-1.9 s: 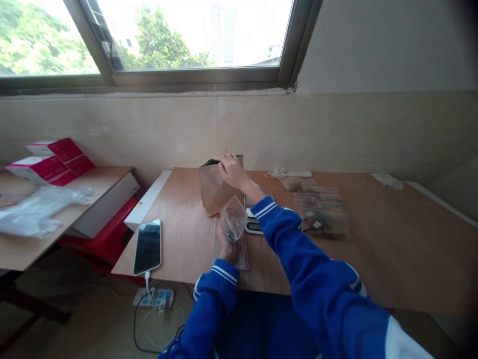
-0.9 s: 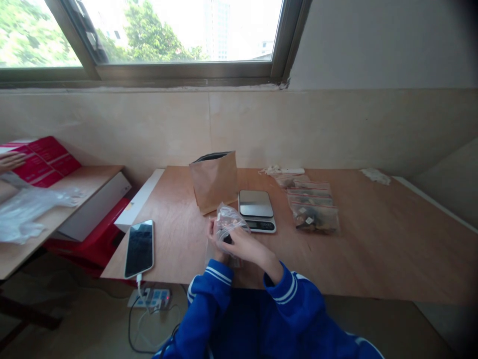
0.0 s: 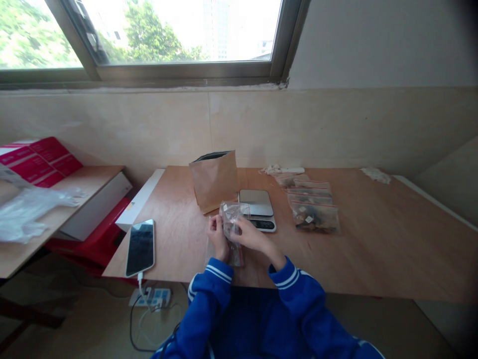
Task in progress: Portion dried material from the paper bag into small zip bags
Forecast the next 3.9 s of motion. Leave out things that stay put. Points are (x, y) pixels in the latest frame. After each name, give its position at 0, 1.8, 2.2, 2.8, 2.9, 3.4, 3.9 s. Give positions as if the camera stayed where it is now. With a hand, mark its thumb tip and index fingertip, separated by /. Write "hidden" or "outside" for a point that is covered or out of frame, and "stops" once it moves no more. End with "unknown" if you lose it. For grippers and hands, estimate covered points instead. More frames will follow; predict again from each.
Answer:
small clear zip bag: (232, 221) (230, 221) (229, 220) (247, 221) (249, 223) (248, 219) (252, 237)
left hand: (219, 216)/(223, 220) (213, 218)/(218, 221) (212, 218)/(217, 221) (233, 215)/(238, 219) (238, 218)/(242, 224) (240, 236)/(239, 231) (238, 237)/(234, 238)
right hand: (230, 236)/(226, 232) (220, 155)/(218, 156) (222, 157)/(214, 153) (257, 205)/(254, 210) (263, 206)/(259, 209) (268, 219)/(267, 216) (237, 234)/(239, 233)

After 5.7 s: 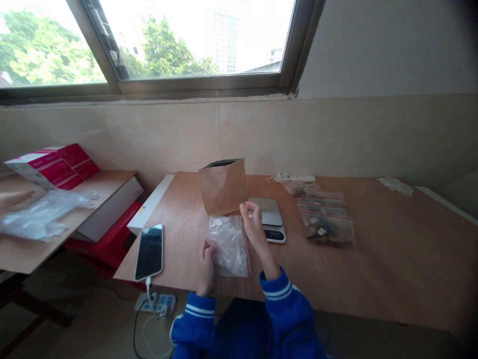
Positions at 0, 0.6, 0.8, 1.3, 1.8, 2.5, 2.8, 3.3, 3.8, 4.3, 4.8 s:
small clear zip bag: (229, 242) (270, 268) (264, 271) (248, 249) (252, 246) (242, 244) stops
small clear zip bag: (329, 232) (329, 232) (329, 232) (329, 232) (329, 232) (329, 232) (341, 231) (340, 230) (296, 248) (258, 250) (242, 242)
bunch of tan and dark dried slices: hidden hidden hidden hidden hidden hidden hidden hidden (290, 252) (253, 254) (232, 228)
left hand: (212, 245)/(214, 245) (228, 246)/(230, 248) (236, 237)/(231, 237) (226, 217)/(220, 217) (238, 236)/(233, 222) (238, 237)/(237, 224) (223, 238)/(229, 230) (217, 246)/(225, 239) (233, 240)/(229, 223) (239, 241)/(240, 244) (236, 239)/(244, 244)
right hand: (243, 203)/(246, 202) (270, 227)/(267, 231) (259, 231)/(256, 234) (284, 236)/(280, 233) (310, 250)/(310, 237) (314, 252)/(312, 238) (324, 254)/(327, 244) (320, 243)/(327, 236) (306, 247)/(302, 241) (275, 237)/(281, 227) (244, 249)/(241, 246)

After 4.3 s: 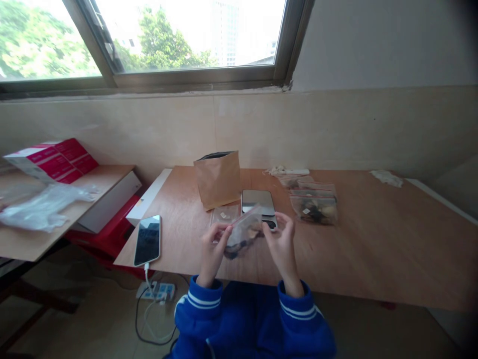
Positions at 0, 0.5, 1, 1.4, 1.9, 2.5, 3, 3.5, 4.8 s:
small clear zip bag: (245, 233) (230, 225) (234, 228) (239, 227) (255, 227) (235, 214) (232, 212) (229, 217) (225, 213)
bunch of tan and dark dried slices: (243, 240) (224, 216) (227, 220) (235, 224) (255, 226) (232, 213) (235, 217) (234, 214) (209, 153)
left hand: (231, 229)/(232, 232) (228, 227)/(236, 232) (240, 232)/(239, 243) (241, 235)/(239, 248) (224, 228)/(232, 233) (221, 206)/(234, 207) (225, 213)/(228, 211) (220, 212)/(227, 209) (218, 211)/(226, 212)
right hand: (265, 225)/(271, 216) (235, 235)/(233, 233) (243, 233)/(239, 237) (258, 231)/(257, 237) (277, 223)/(273, 228) (254, 223)/(259, 220) (228, 214)/(228, 202) (227, 215)/(228, 212) (211, 153)/(203, 152)

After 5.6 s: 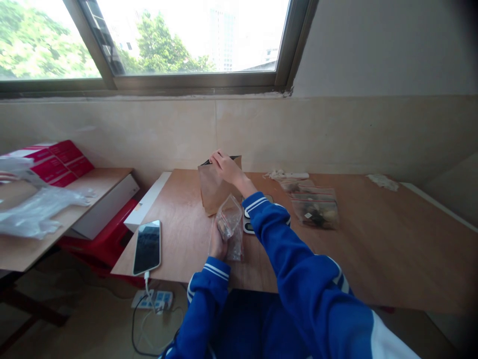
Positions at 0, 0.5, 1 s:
right hand: (211, 160)/(209, 163) (215, 159)/(209, 157) (224, 163)/(218, 165)

